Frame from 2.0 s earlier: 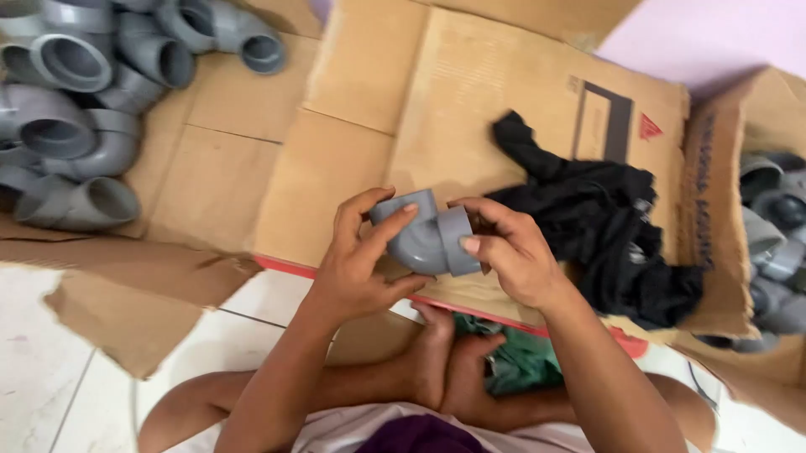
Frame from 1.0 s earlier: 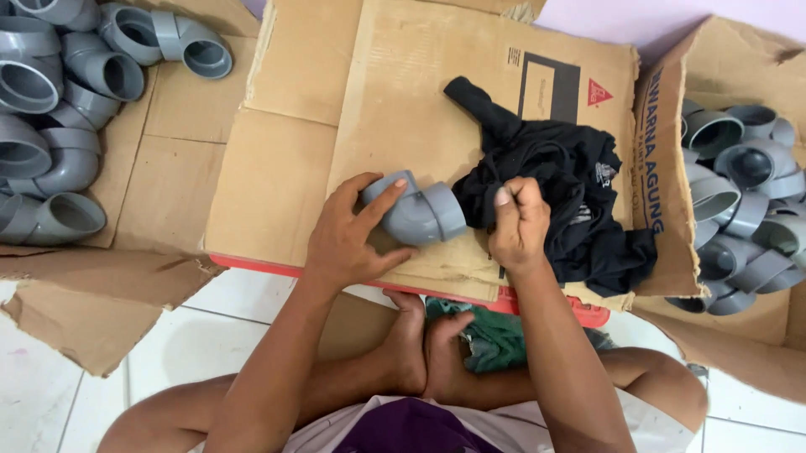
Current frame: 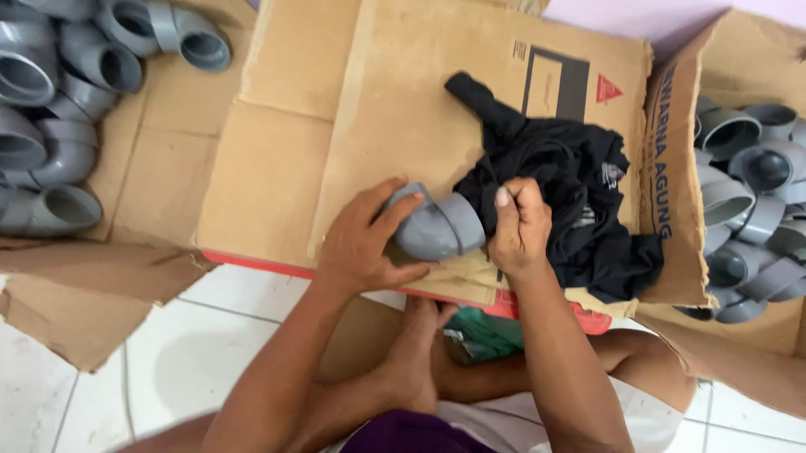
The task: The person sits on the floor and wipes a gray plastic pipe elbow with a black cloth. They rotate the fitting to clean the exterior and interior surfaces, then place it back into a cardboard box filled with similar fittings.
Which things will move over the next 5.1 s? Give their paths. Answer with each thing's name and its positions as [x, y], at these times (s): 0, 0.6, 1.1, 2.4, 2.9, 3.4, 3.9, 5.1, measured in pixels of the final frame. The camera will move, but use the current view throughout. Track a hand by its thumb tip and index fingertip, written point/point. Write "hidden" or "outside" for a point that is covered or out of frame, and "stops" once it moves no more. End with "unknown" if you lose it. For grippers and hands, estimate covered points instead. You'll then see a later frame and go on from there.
gray plastic pipe elbow: [433, 228] [429, 224] [428, 224] [472, 253] [465, 257] [466, 252] [468, 247] [459, 237]
black cloth: [559, 195] [559, 189] [552, 194] [554, 198] [568, 199] [570, 194] [578, 216] [560, 204]
left hand: [438, 262]/[423, 195] [434, 265]/[415, 191] [431, 256]/[416, 189] [481, 294]/[477, 226] [474, 295]/[473, 218] [472, 286]/[480, 213] [465, 283]/[466, 223] [471, 279]/[469, 216]
right hand: [510, 192]/[501, 205] [511, 184]/[500, 196] [514, 187]/[499, 201] [567, 316]/[614, 263] [500, 255]/[518, 234] [502, 250]/[517, 237] [565, 345]/[603, 340] [473, 285]/[506, 268]

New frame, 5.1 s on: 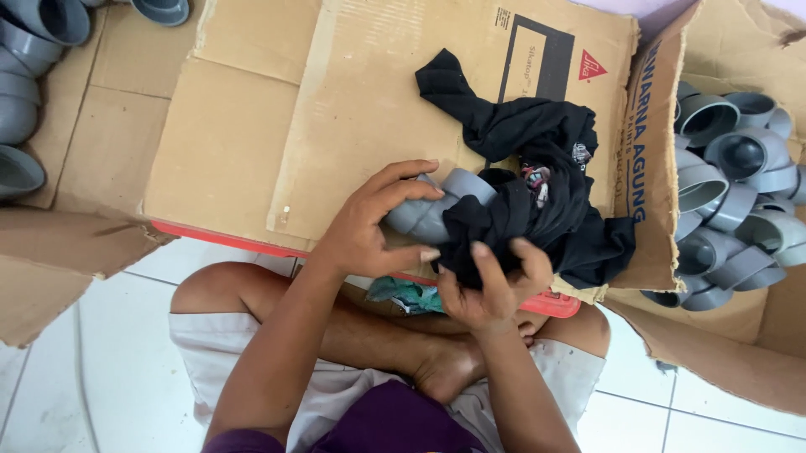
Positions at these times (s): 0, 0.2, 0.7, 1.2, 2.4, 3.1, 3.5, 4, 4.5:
gray plastic pipe elbow: [432, 211] [426, 214] [423, 211] [426, 212] [434, 214] [424, 226] [422, 224] [409, 225] [422, 217]
left hand: [442, 256]/[442, 191] [435, 227]/[445, 198] [419, 206]/[444, 180] [420, 205]/[442, 178] [428, 206]/[447, 170] [415, 205]/[432, 202] [415, 201]/[431, 198] [417, 206]/[426, 187] [417, 199]/[419, 185]
right hand: [447, 264]/[479, 246] [433, 252]/[461, 219] [433, 225]/[445, 215] [451, 201]/[455, 203] [453, 210]/[475, 183] [434, 232]/[463, 202] [447, 214]/[467, 196] [439, 193]/[451, 177] [436, 230]/[469, 200]

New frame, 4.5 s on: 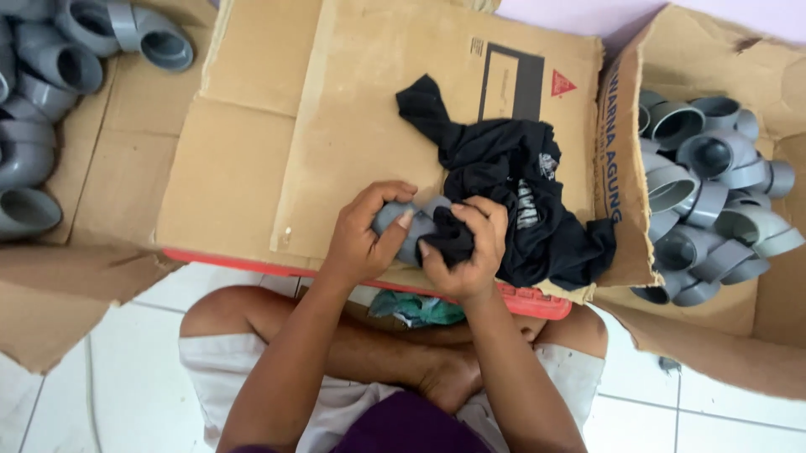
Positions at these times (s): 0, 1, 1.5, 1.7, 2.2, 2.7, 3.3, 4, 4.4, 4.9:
gray plastic pipe elbow: [413, 228] [409, 240] [405, 223] [408, 234] [408, 230] [400, 231] [397, 232] [403, 222] [401, 231] [400, 240]
left hand: [408, 211]/[408, 199] [396, 215]/[414, 204] [396, 215]/[411, 203] [398, 215]/[413, 206] [402, 213]/[416, 211] [400, 210]/[411, 210] [398, 208]/[412, 204] [397, 216]/[409, 195] [397, 228]/[407, 210] [392, 246]/[404, 223]
right hand: [427, 239]/[455, 210] [428, 211]/[450, 193] [393, 257]/[406, 240] [423, 268]/[431, 243] [406, 244]/[418, 203] [409, 257]/[418, 216] [393, 256]/[412, 214] [415, 198]/[412, 190] [413, 224]/[410, 205] [406, 250]/[404, 230]

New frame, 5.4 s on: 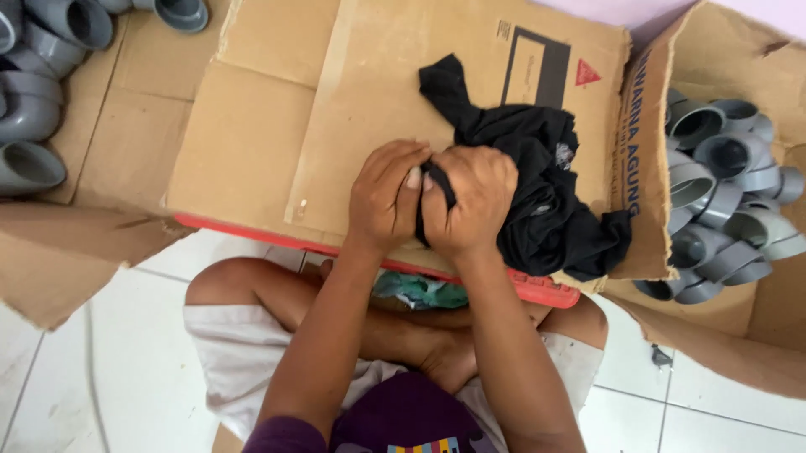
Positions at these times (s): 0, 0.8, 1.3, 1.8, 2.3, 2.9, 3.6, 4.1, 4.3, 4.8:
gray plastic pipe elbow: [419, 195] [418, 217] [411, 198] [410, 199] [409, 197] [408, 202] [409, 191] [398, 197] [405, 201] [410, 191]
left hand: [414, 169]/[430, 149] [417, 193]/[432, 174] [399, 174]/[419, 155] [398, 178]/[430, 163] [401, 175]/[427, 174] [402, 184]/[418, 178] [397, 169]/[415, 165] [394, 173]/[419, 162] [394, 168]/[415, 153] [391, 162]/[401, 160]
right hand: [428, 174]/[430, 160] [425, 220]/[429, 192] [427, 178]/[429, 169] [404, 197]/[427, 187] [404, 209]/[422, 189] [421, 200]/[422, 190] [409, 205]/[411, 191] [419, 187]/[426, 174] [433, 158]/[426, 146] [404, 222]/[419, 193]

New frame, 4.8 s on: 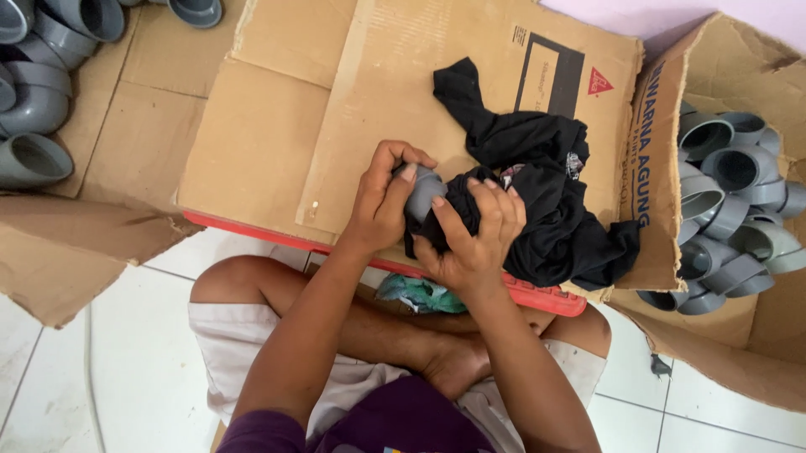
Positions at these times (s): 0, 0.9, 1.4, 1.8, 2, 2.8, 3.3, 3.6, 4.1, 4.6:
gray plastic pipe elbow: [424, 196] [414, 193] [411, 181] [419, 200] [418, 194] [410, 195] [413, 199] [439, 209] [436, 205] [432, 199]
left hand: [406, 166]/[416, 165] [401, 168]/[410, 169] [406, 166]/[423, 160] [406, 174]/[425, 172] [405, 176]/[423, 173] [424, 186]/[427, 176] [418, 178]/[424, 177] [416, 176]/[428, 181] [437, 196]/[438, 174] [438, 191]/[437, 169]
right hand: [416, 226]/[433, 198] [411, 231]/[407, 200] [418, 207]/[426, 162] [434, 198]/[451, 196] [404, 250]/[415, 219] [431, 191]/[427, 173] [439, 237]/[441, 192] [472, 208]/[474, 202] [472, 210]/[481, 213] [434, 238]/[443, 236]

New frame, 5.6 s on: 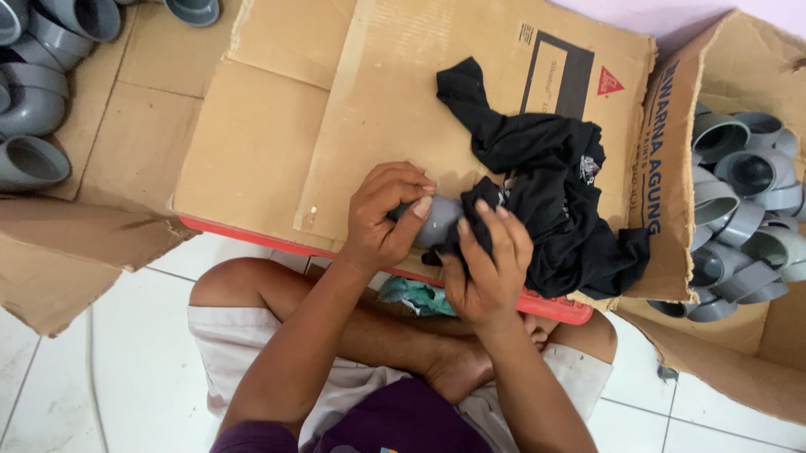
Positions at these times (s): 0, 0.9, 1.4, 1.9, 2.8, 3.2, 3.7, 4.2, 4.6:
gray plastic pipe elbow: [436, 220] [422, 214] [404, 201] [405, 202] [417, 198] [408, 196] [428, 220] [429, 211] [427, 202]
left hand: [429, 197]/[433, 197] [409, 182]/[426, 195] [390, 195]/[403, 164] [399, 196]/[414, 174] [400, 172]/[410, 177] [391, 196]/[401, 176] [401, 190]/[412, 180] [426, 183]/[432, 165] [432, 193]/[427, 163]
right hand: [444, 247]/[458, 220] [423, 245]/[448, 188] [409, 234]/[424, 176] [422, 246]/[421, 179] [428, 226]/[438, 176] [409, 219]/[433, 177] [448, 166]/[461, 159] [456, 198]/[463, 193] [439, 228]/[474, 195]

